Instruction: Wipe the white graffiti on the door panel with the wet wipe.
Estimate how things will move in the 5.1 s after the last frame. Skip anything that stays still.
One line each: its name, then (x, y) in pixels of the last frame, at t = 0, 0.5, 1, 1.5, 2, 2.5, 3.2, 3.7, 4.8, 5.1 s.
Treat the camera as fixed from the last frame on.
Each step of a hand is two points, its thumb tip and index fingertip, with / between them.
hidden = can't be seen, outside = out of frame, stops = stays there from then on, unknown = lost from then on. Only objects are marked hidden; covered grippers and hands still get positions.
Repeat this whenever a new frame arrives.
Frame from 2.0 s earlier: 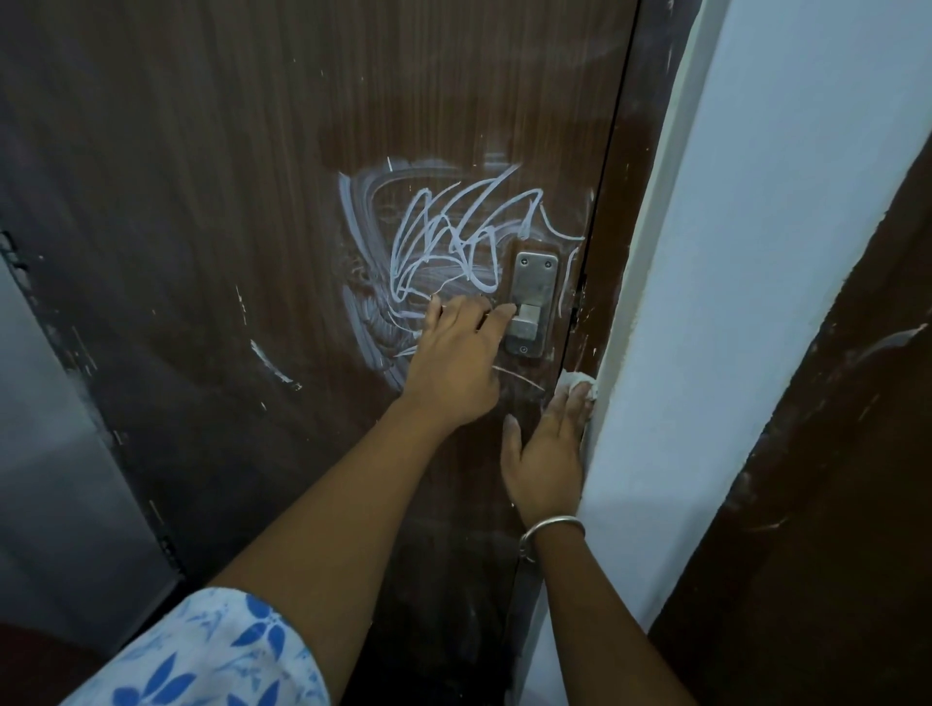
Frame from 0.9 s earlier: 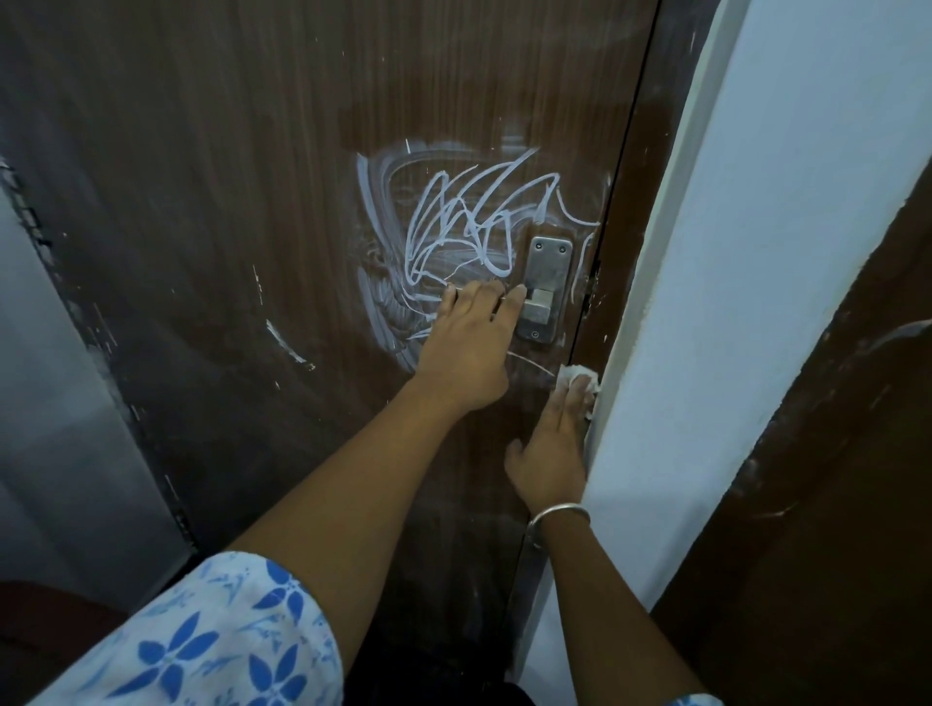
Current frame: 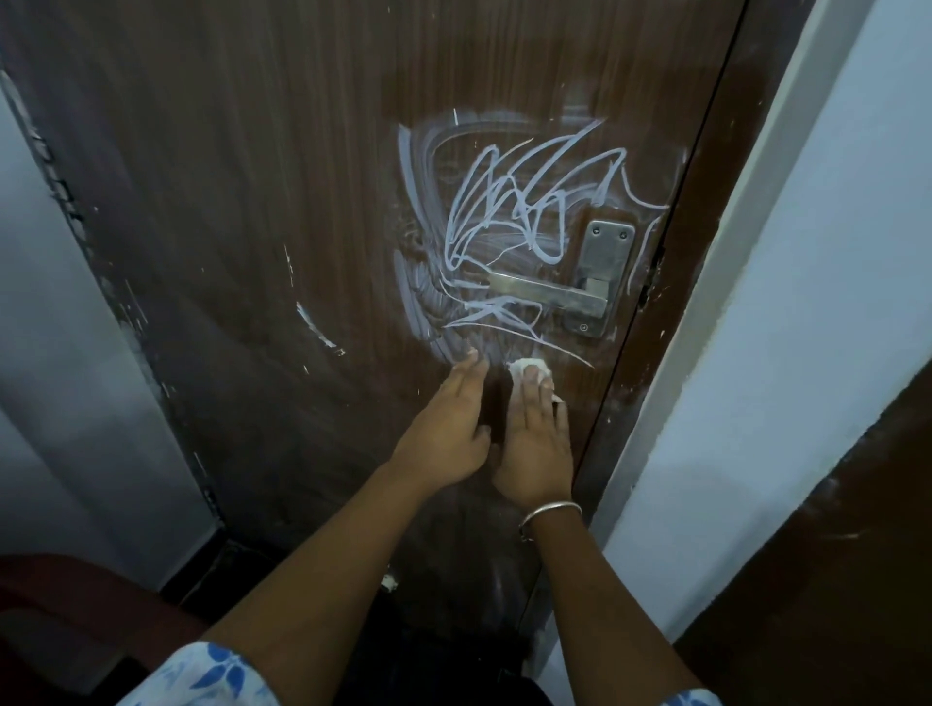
crumpled white wet wipe: (530, 373) (624, 330) (657, 263) (644, 147) (467, 129) (539, 88) (412, 136) (417, 156) (661, 178) (578, 158)
left hand: (486, 426)/(483, 352) (502, 407)/(499, 333) (506, 389)/(506, 307) (495, 298)/(508, 210) (435, 276)/(439, 186) (398, 266)/(393, 174) (357, 247)/(367, 168) (363, 261)/(377, 182) (455, 294)/(482, 199) (473, 290)/(500, 198)
right hand: (501, 441)/(526, 373) (560, 398)/(608, 337) (607, 337)/(642, 263) (581, 216)/(629, 146) (444, 208)/(456, 123) (456, 190)/(520, 92) (388, 222)/(401, 134) (388, 238)/(395, 157) (536, 225)/(642, 167) (497, 232)/(569, 150)

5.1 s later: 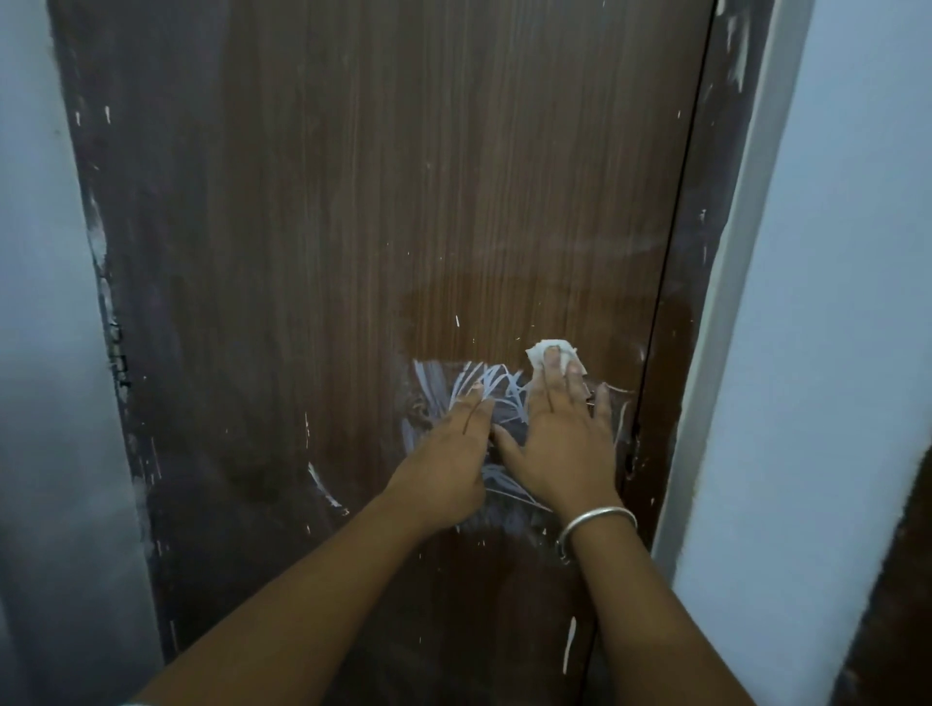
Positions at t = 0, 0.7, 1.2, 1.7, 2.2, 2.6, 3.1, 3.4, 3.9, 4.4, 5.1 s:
crumpled white wet wipe: (555, 357) (621, 388) (580, 382) (542, 378) (510, 376) (441, 359) (401, 374) (433, 373) (442, 378) (534, 393) (541, 399)
left hand: (472, 464)/(494, 386) (487, 490)/(508, 408) (478, 501)/(501, 419) (435, 489)/(456, 408) (416, 468)/(417, 390) (396, 466)/(400, 392) (365, 461)/(373, 392) (366, 465)/(381, 392) (442, 413)/(448, 389) (434, 426)/(439, 387) (429, 447)/(434, 397)
right hand: (492, 414)/(548, 349) (533, 444)/(609, 386) (511, 436)/(569, 371) (469, 429)/(529, 372) (456, 428)/(492, 370) (410, 404)/(427, 356) (381, 424)/(385, 374) (402, 424)/(427, 372) (406, 435)/(421, 375) (460, 438)/(525, 391) (455, 448)/(524, 403)

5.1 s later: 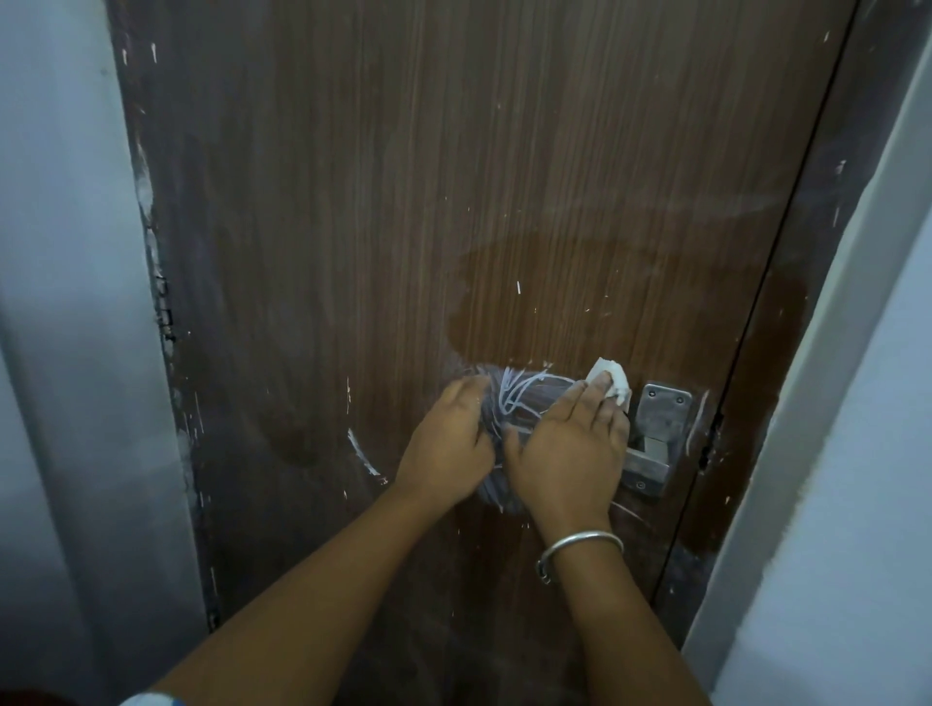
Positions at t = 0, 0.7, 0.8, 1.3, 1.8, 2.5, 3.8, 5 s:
crumpled white wet wipe: (609, 378) (509, 360) (490, 357) (457, 364) (509, 385) (618, 394) (473, 367) (430, 409)
left hand: (483, 422)/(490, 369) (435, 416)/(446, 360) (429, 417)/(442, 361) (442, 431)/(466, 378) (425, 450)/(447, 383) (441, 464)/(466, 394) (446, 454)/(469, 395) (415, 463)/(438, 403)
right hand: (509, 425)/(589, 381) (475, 419)/(493, 382) (459, 410)/(475, 371) (437, 422)/(439, 365) (471, 468)/(500, 405) (526, 443)/(607, 400) (450, 437)/(463, 386) (404, 478)/(414, 416)

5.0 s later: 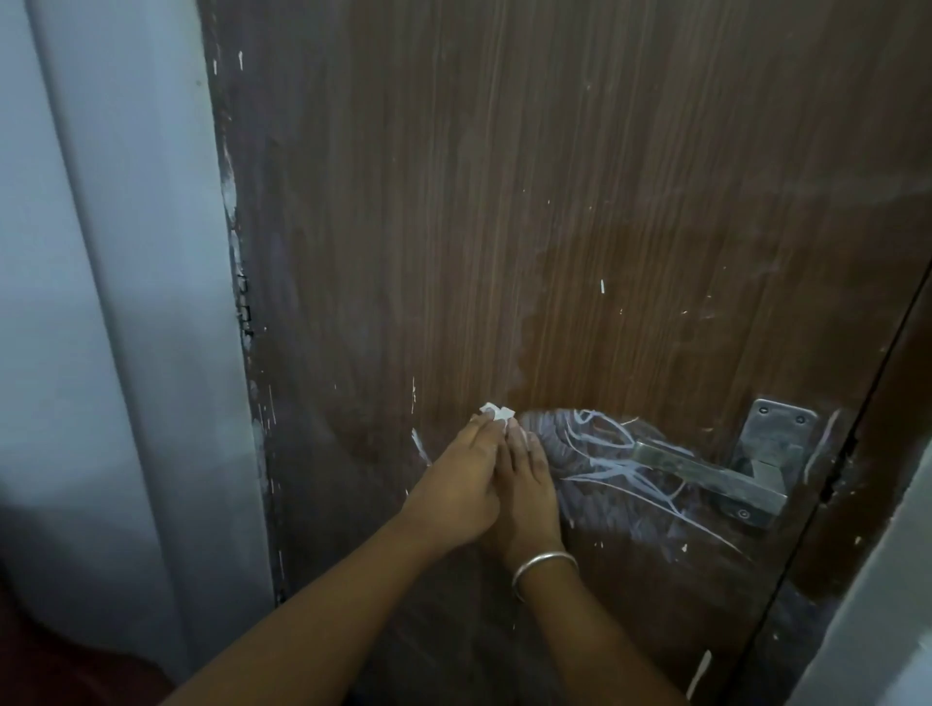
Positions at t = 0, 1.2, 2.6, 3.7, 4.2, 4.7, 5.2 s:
crumpled white wet wipe: (498, 413) (627, 417) (594, 420) (637, 443) (576, 430) (539, 424) (565, 431)
left hand: (484, 470)/(508, 408) (512, 502)/(540, 424) (533, 514)/(558, 435) (518, 528)/(538, 453) (514, 521)/(533, 450) (486, 500)/(498, 430) (481, 508)/(494, 434)
right hand: (470, 484)/(482, 420) (580, 516)/(614, 432) (572, 524)/(588, 442) (557, 538)/(617, 459) (525, 507)/(553, 437) (531, 469)/(539, 430) (579, 444)/(583, 437)

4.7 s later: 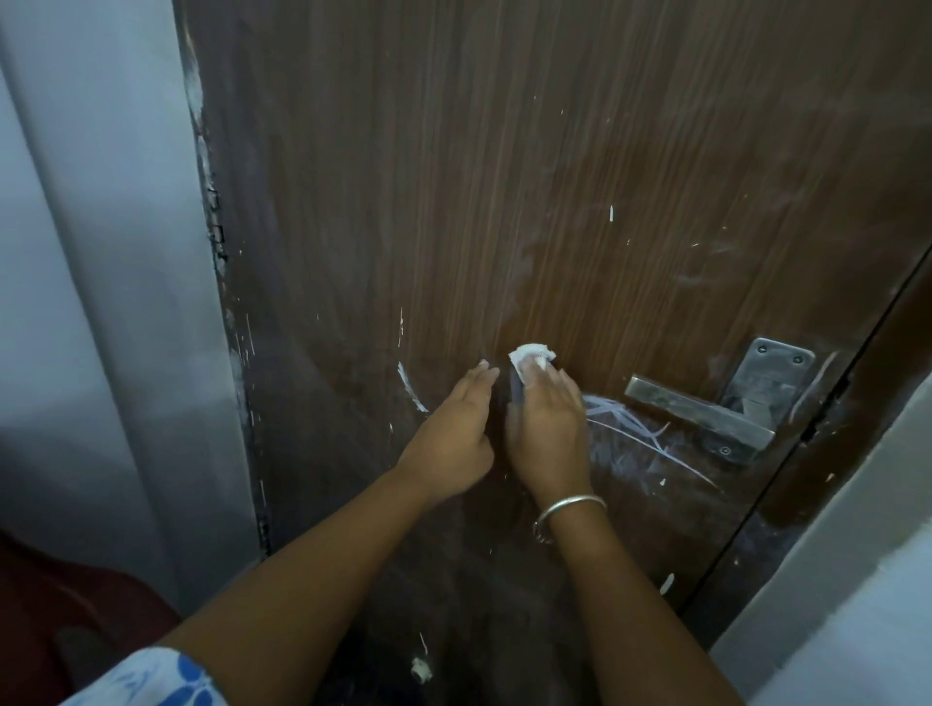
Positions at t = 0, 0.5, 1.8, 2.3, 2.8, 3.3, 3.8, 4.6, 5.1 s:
crumpled white wet wipe: (532, 360) (557, 368) (506, 379) (576, 390) (634, 409) (673, 443) (615, 419) (507, 400) (514, 405)
left hand: (474, 432)/(490, 364) (469, 440)/(485, 368) (482, 440)/(502, 378) (489, 451)/(501, 385) (539, 464)/(545, 391) (516, 465)/(513, 395) (519, 475)/(521, 408) (488, 463)/(486, 397) (487, 470)/(484, 405)
right hand: (521, 404)/(531, 366) (570, 381)/(575, 374) (496, 454)/(506, 385) (519, 466)/(573, 399) (561, 476)/(624, 413) (586, 501)/(657, 446) (557, 499)/(606, 427) (490, 455)/(502, 400) (499, 467)/(515, 420)

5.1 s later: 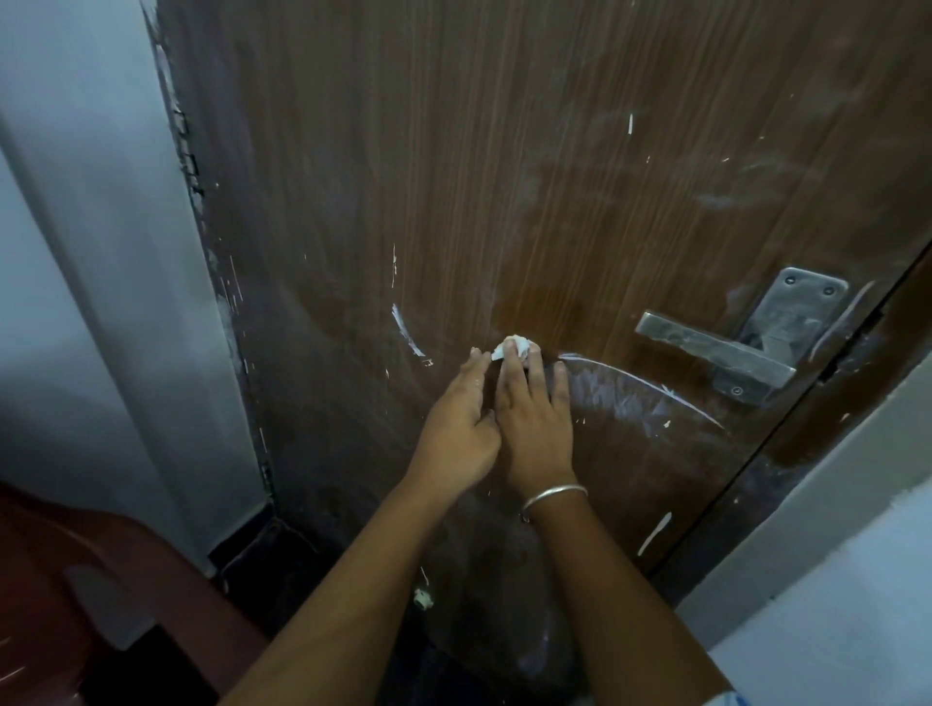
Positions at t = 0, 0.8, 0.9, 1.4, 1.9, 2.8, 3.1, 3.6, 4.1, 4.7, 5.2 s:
crumpled white wet wipe: (514, 348) (684, 399) (751, 430) (682, 405) (778, 409) (874, 290) (804, 385) (741, 433) (588, 371) (543, 380) (582, 382)
left hand: (486, 413)/(483, 347) (533, 444)/(530, 370) (530, 446)/(531, 373) (568, 465)/(565, 391) (610, 450)/(613, 366) (661, 444)/(676, 343) (630, 463)/(636, 371) (578, 480)/(578, 399) (518, 459)/(516, 391) (501, 448)/(494, 381) (505, 452)/(503, 385)
right hand: (497, 411)/(515, 363) (600, 468)/(665, 408) (630, 471)/(715, 428) (597, 477)/(662, 414) (711, 466)/(752, 414) (762, 386)/(839, 297) (714, 456)/(773, 389) (618, 478)/(708, 431) (530, 437)/(575, 374) (508, 447)/(530, 395) (523, 455)/(566, 392)

